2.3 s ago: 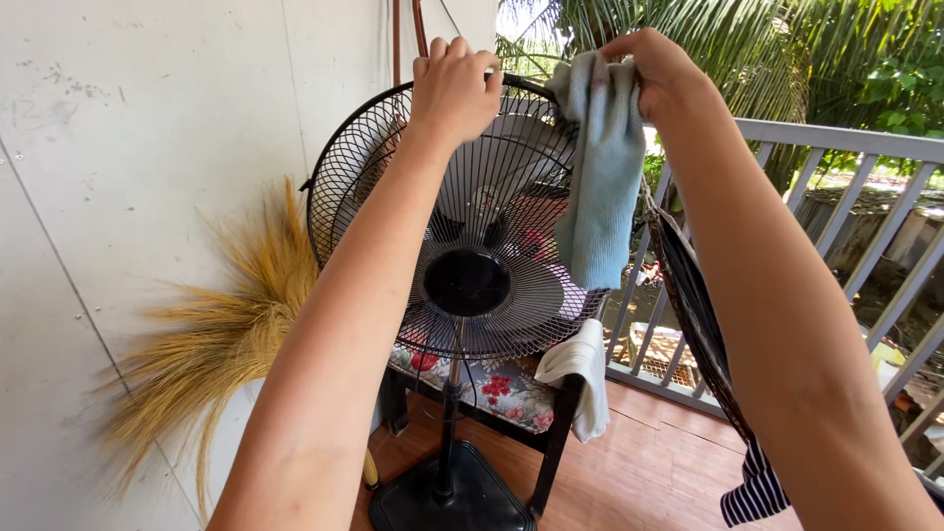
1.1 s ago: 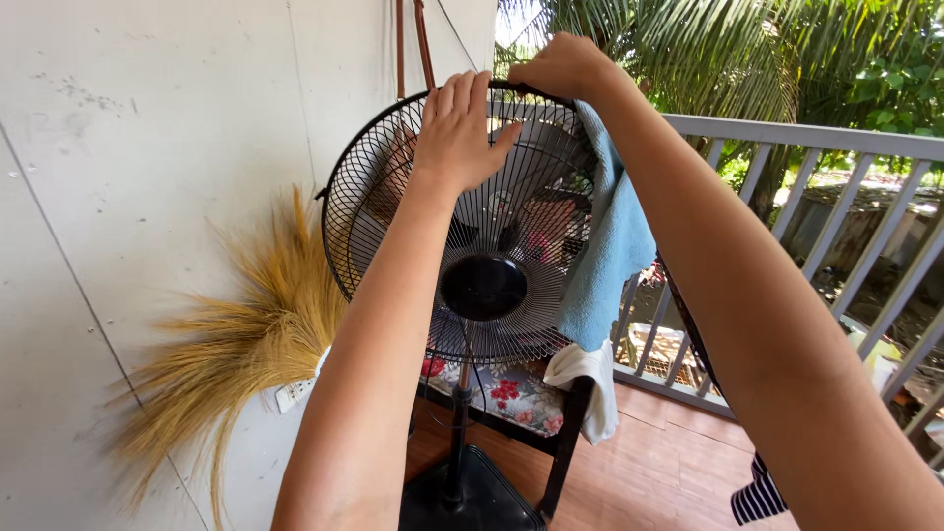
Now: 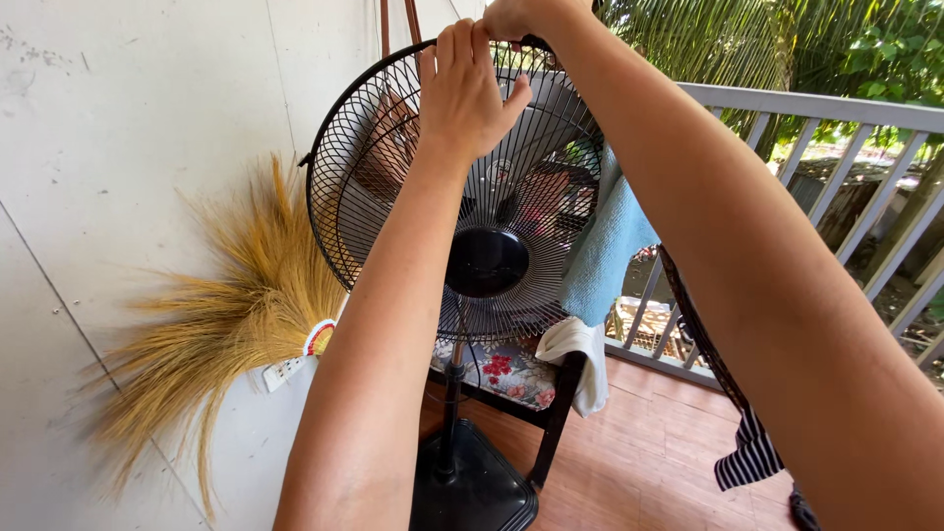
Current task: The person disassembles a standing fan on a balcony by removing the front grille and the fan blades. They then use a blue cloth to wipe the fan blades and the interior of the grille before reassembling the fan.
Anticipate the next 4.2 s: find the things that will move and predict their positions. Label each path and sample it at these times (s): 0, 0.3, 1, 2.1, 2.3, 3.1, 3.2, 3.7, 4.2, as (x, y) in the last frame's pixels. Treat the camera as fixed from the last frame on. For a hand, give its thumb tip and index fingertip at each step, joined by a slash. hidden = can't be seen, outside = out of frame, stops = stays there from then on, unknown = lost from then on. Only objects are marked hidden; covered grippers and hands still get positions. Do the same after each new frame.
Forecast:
left hand: (521, 79)/(478, 32) (522, 81)/(479, 29) (522, 86)/(488, 12) (516, 89)/(476, 6) (496, 86)/(458, 34) (494, 80)/(455, 42) (494, 89)/(451, 45) (469, 94)/(423, 92) (453, 91)/(382, 110)
right hand: (495, 31)/(514, 49) (500, 34)/(524, 37) (544, 60)/(527, 29) (577, 43)/(590, 46) (639, 117)/(644, 133) (670, 147)/(694, 152) (632, 85)/(639, 92) (575, 57)/(567, 41) (536, 95)/(558, 56)

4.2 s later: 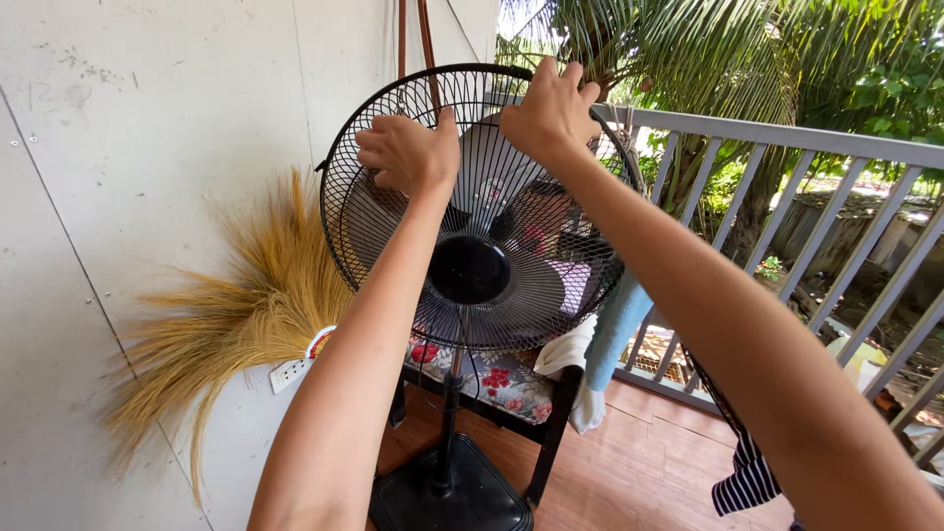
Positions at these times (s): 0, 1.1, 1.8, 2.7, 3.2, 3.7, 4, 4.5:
black standing fan with wire grille: (470, 254) (483, 252) (482, 259) (470, 256) (476, 252) (490, 243) (491, 242) (477, 252)
left hand: (450, 112)/(386, 127) (316, 139)/(307, 111) (320, 162)/(302, 161) (297, 148)/(274, 153) (316, 156)/(309, 164) (324, 148)/(316, 168) (331, 148)/(320, 159) (323, 140)/(309, 159)
right hand: (524, 118)/(543, 84) (540, 91)/(558, 87) (536, 102)/(555, 95) (522, 107)/(541, 85) (445, 115)/(451, 38) (344, 176)/(336, 148) (349, 171)/(341, 149) (401, 150)/(366, 121)

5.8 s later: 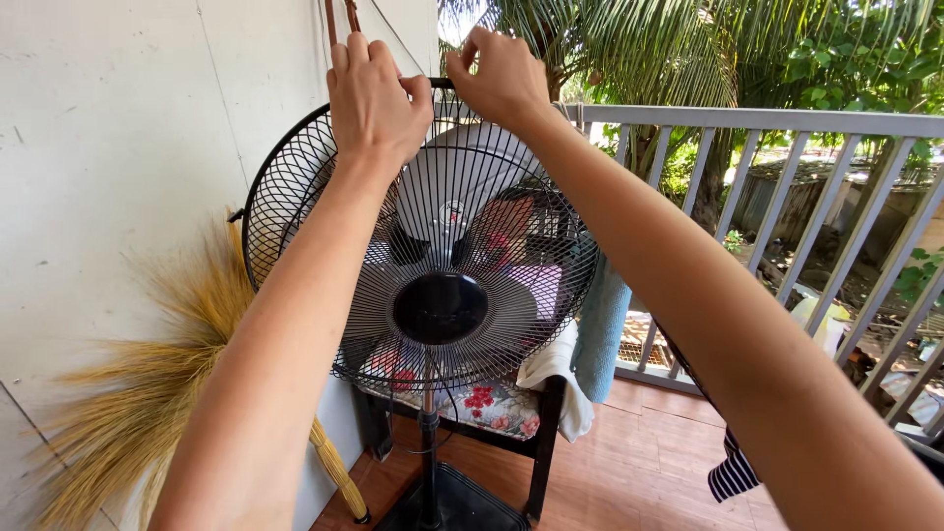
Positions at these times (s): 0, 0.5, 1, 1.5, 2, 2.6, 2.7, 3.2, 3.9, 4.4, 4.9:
black standing fan with wire grille: (435, 288) (434, 297) (430, 295) (449, 281) (450, 282) (457, 279) (453, 277) (453, 288) (452, 281) (455, 292) (432, 310)
left hand: (411, 78)/(390, 78) (397, 72)/(385, 77) (216, 263)/(223, 263) (241, 271)/(240, 271) (244, 291)/(245, 289) (347, 384)/(344, 370) (351, 381)/(345, 370) (343, 392)/(340, 405) (320, 378)/(341, 396) (338, 390)/(360, 389) (479, 264)/(441, 199)
right hand: (451, 58)/(471, 63) (448, 229)/(467, 162) (236, 224)/(234, 183) (246, 203)/(253, 208) (227, 219)/(242, 218) (424, 409)/(410, 402) (421, 420)/(401, 413) (455, 393)/(418, 392) (455, 382)/(433, 367) (488, 388)/(471, 392) (473, 391)/(456, 402)

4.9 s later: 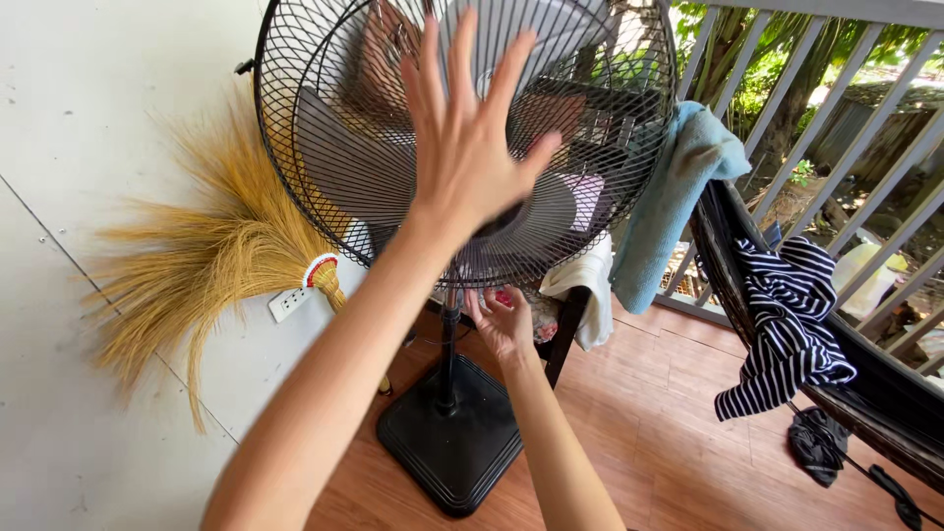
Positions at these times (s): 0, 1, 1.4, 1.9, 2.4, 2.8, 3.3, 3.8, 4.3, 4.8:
black standing fan with wire grille: (475, 198) (450, 169) (463, 165) (457, 158) (450, 150) (438, 129) (440, 144) (424, 154) (428, 111) (432, 109)
left hand: (546, 137)/(519, 40) (514, 63)/outside (542, 51)/outside outside outside (551, 9)/outside (562, 11)/outside (555, 22)/outside (561, 10)/outside (562, 14)/outside
right hand: (508, 284)/(490, 293) (479, 294)/(452, 322) outside outside outside outside outside outside outside outside

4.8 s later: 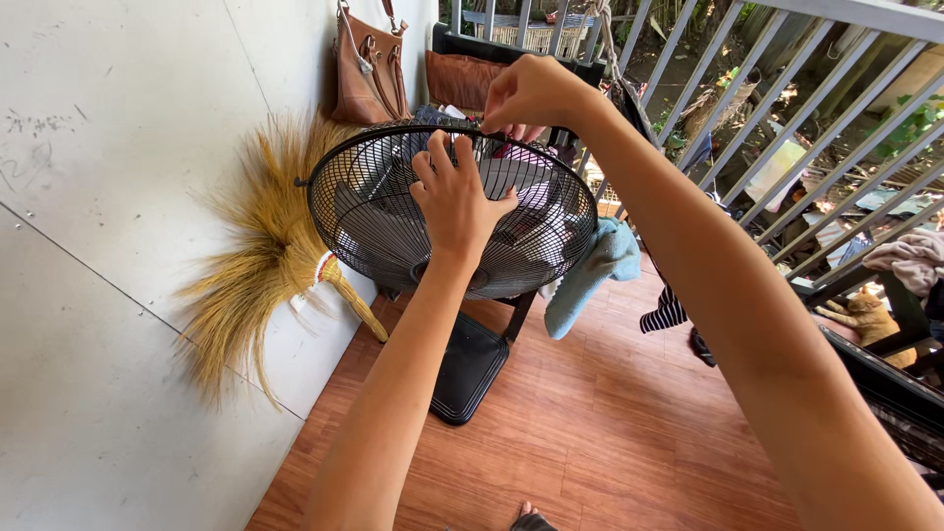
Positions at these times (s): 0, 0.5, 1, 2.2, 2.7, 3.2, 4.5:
black standing fan with wire grille: (447, 251) (443, 256) (444, 261) (447, 266) (450, 264) (446, 272) (452, 263)
left hand: (511, 187)/(460, 144) (515, 202)/(468, 157) (519, 215)/(468, 177) (522, 220)/(474, 180) (522, 217)/(470, 178) (518, 237)/(515, 210) (487, 151)/(483, 151)
right hand: (486, 125)/(495, 125) (484, 144)/(492, 140) (494, 157)/(507, 160) (495, 169)/(506, 180) (507, 181)/(522, 160) (519, 182)/(523, 174) (511, 183)/(517, 179)

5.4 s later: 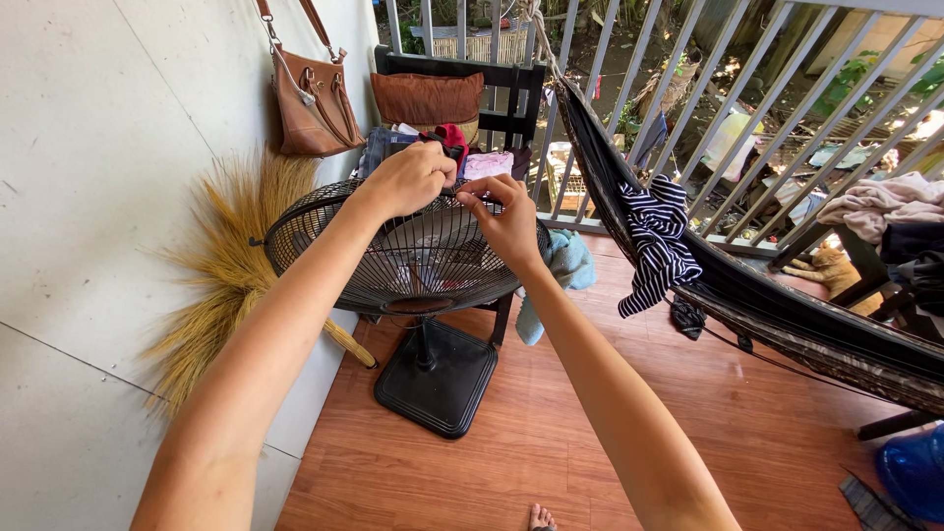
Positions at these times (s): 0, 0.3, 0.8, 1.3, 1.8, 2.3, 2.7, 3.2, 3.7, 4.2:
left hand: (440, 174)/(445, 186) (448, 181)/(432, 191) (436, 175)/(425, 172) (453, 190)/(433, 177) (447, 184)/(435, 183) (444, 185)/(431, 186) (443, 184)/(433, 184) (447, 194)/(432, 167) (443, 194)/(414, 164) (480, 211)/(406, 172)
right hand: (460, 197)/(464, 192) (459, 198)/(465, 194) (461, 202)/(466, 195) (463, 204)/(464, 195) (471, 205)/(467, 191) (472, 204)/(468, 190) (471, 204)/(467, 188) (465, 200)/(459, 178) (436, 173)/(452, 175) (429, 173)/(440, 176)

